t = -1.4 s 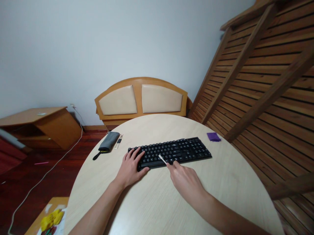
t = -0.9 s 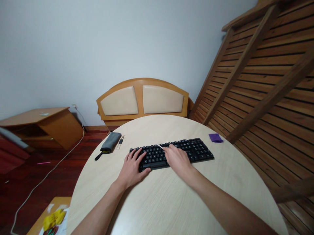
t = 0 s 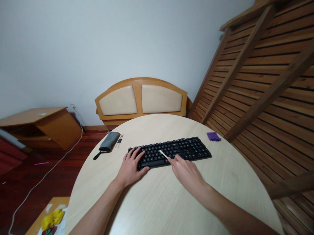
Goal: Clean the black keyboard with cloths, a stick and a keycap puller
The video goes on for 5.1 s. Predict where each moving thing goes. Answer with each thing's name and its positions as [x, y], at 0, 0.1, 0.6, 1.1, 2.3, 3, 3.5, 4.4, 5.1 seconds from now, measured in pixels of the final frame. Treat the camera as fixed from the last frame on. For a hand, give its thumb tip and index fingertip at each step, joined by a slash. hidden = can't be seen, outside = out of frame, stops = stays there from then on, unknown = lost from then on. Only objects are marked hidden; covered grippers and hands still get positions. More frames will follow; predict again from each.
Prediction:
white cleaning brush stick: [168, 158] [169, 160] [171, 160] [154, 151] [160, 162] [150, 151] [151, 157] [149, 151] [145, 152]
left hand: [147, 167]/[145, 152] [147, 167]/[145, 152] [144, 164]/[143, 150] [141, 161]/[142, 150] [139, 160]/[140, 149] [138, 160]/[139, 149] [138, 160]/[139, 149] [134, 158]/[138, 148] [134, 159]/[138, 148]
right hand: [175, 164]/[170, 160] [177, 166]/[171, 161] [179, 165]/[174, 164] [156, 153]/[155, 154] [166, 165]/[163, 166] [152, 152]/[151, 155] [156, 161]/[153, 161] [152, 153]/[151, 154] [147, 153]/[146, 156]

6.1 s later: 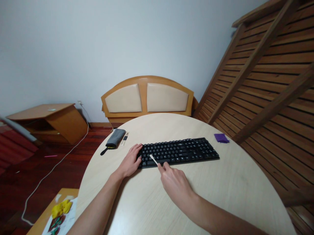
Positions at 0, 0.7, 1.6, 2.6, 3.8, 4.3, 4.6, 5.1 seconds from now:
white cleaning brush stick: [158, 164] [151, 151] [148, 156] [155, 163] [150, 164] [151, 161] [143, 151] [141, 156]
left hand: [140, 157]/[143, 146] [137, 154]/[140, 145] [137, 155]/[140, 146] [135, 154]/[139, 145] [135, 153]/[137, 144] [134, 150]/[136, 144] stops
right hand: [167, 173]/[160, 165] [155, 153]/[152, 153] [153, 161]/[149, 160] [163, 169]/[158, 166] [158, 170]/[154, 169] [158, 166]/[153, 165] [146, 154]/[144, 155] [146, 160]/[142, 161]

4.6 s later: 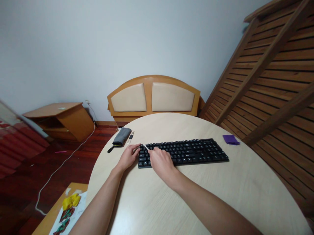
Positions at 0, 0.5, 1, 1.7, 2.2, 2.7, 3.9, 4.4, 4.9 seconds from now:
white cleaning brush stick: [149, 151] [147, 155] [151, 163] [152, 168] [150, 167] hidden [229, 156] [223, 166] [246, 167]
left hand: [140, 148]/[142, 145] [140, 149]/[141, 145] [139, 149]/[142, 146] [138, 152]/[143, 144] [136, 150]/[141, 145] [132, 148]/[137, 147] [153, 156]/[154, 146] stops
right hand: [152, 154]/[150, 155] [152, 159]/[148, 160] [159, 170]/[153, 167] [163, 181]/[154, 172] [160, 175]/[154, 171] unknown

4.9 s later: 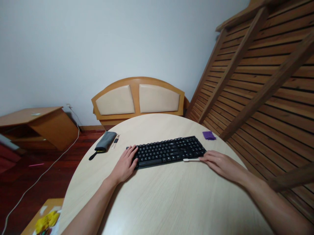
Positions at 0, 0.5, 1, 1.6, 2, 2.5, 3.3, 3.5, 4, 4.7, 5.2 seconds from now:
black keyboard: [167, 151] [167, 151] [167, 151] [167, 152] [167, 152] [167, 152] [167, 152] [166, 152] [166, 152] [176, 166] [179, 166]
white cleaning brush stick: [198, 160] [191, 161] [215, 139] [206, 138] [204, 137] [206, 141] stops
black wire keycap puller: [116, 140] [116, 140] [116, 140] [116, 140] [116, 140] [116, 140] [116, 140] [116, 142] [119, 148] [122, 152] [128, 147]
left hand: [137, 158]/[138, 148] [137, 158]/[138, 148] [137, 158]/[138, 148] [137, 158]/[138, 148] [137, 159]/[138, 147] [137, 158]/[138, 148] [120, 148]/[118, 145] [119, 149]/[117, 146] [118, 152]/[118, 149] [118, 155]/[122, 152] [129, 149]/[130, 148]
right hand: [204, 161]/[198, 162] [197, 161]/[191, 162] [215, 140]/[214, 139] [207, 140]/[208, 142] [205, 140]/[206, 141] [208, 140]/[209, 141] [203, 137]/[203, 135] [191, 143]/[187, 139] [182, 157]/[176, 149] [198, 168]/[189, 157] [155, 177]/[149, 154]

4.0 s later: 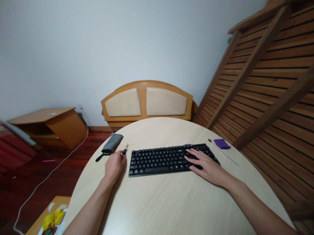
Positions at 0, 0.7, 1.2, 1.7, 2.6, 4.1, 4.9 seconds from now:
black keyboard: [173, 160] [184, 177] [188, 177] [190, 177] stops
black wire keycap puller: [125, 151] [127, 156] [134, 152] [136, 151] [133, 153] [134, 153] [136, 157]
left hand: [123, 156]/[124, 153] [124, 159]/[127, 156] [135, 154]/[136, 152] [140, 154]/[138, 154] [138, 156]/[134, 158] [138, 157]/[137, 159] [140, 161]/[139, 162]
right hand: [191, 167]/[184, 157] [210, 181]/[199, 167] [162, 187]/[156, 161] [148, 164]/[147, 158] [144, 152]/[142, 153] [145, 157]/[143, 158] [145, 161]/[142, 162]

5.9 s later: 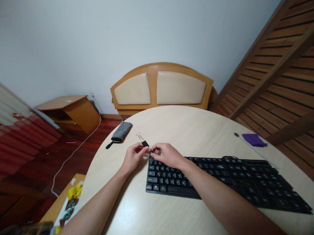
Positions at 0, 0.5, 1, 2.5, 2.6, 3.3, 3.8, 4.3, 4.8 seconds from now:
black keyboard: [216, 180] [216, 180] [216, 180] [216, 180] [216, 180] [216, 180] [216, 180] [212, 182] [219, 188]
black wire keycap puller: [145, 144] [145, 144] [143, 143] [144, 142] [145, 141] [145, 142] [145, 142] [148, 142] [156, 141]
black keycap: [151, 155] [151, 153] [151, 153] [153, 125] [153, 124] [150, 123] stops
left hand: [150, 147]/[147, 151] [149, 147]/[145, 151] [149, 146]/[145, 150] [149, 144]/[146, 147] [149, 144]/[145, 147] [148, 144]/[146, 148] [148, 144]/[145, 148] [152, 146]/[150, 148] [161, 145]/[159, 147]
right hand: [152, 155]/[150, 153] [152, 156]/[151, 149] [151, 156]/[147, 154] [153, 126]/[154, 122] [152, 125]/[153, 122] [151, 125]/[151, 123] [153, 129]/[153, 121] [180, 167]/[175, 157] [165, 158]/[162, 155]

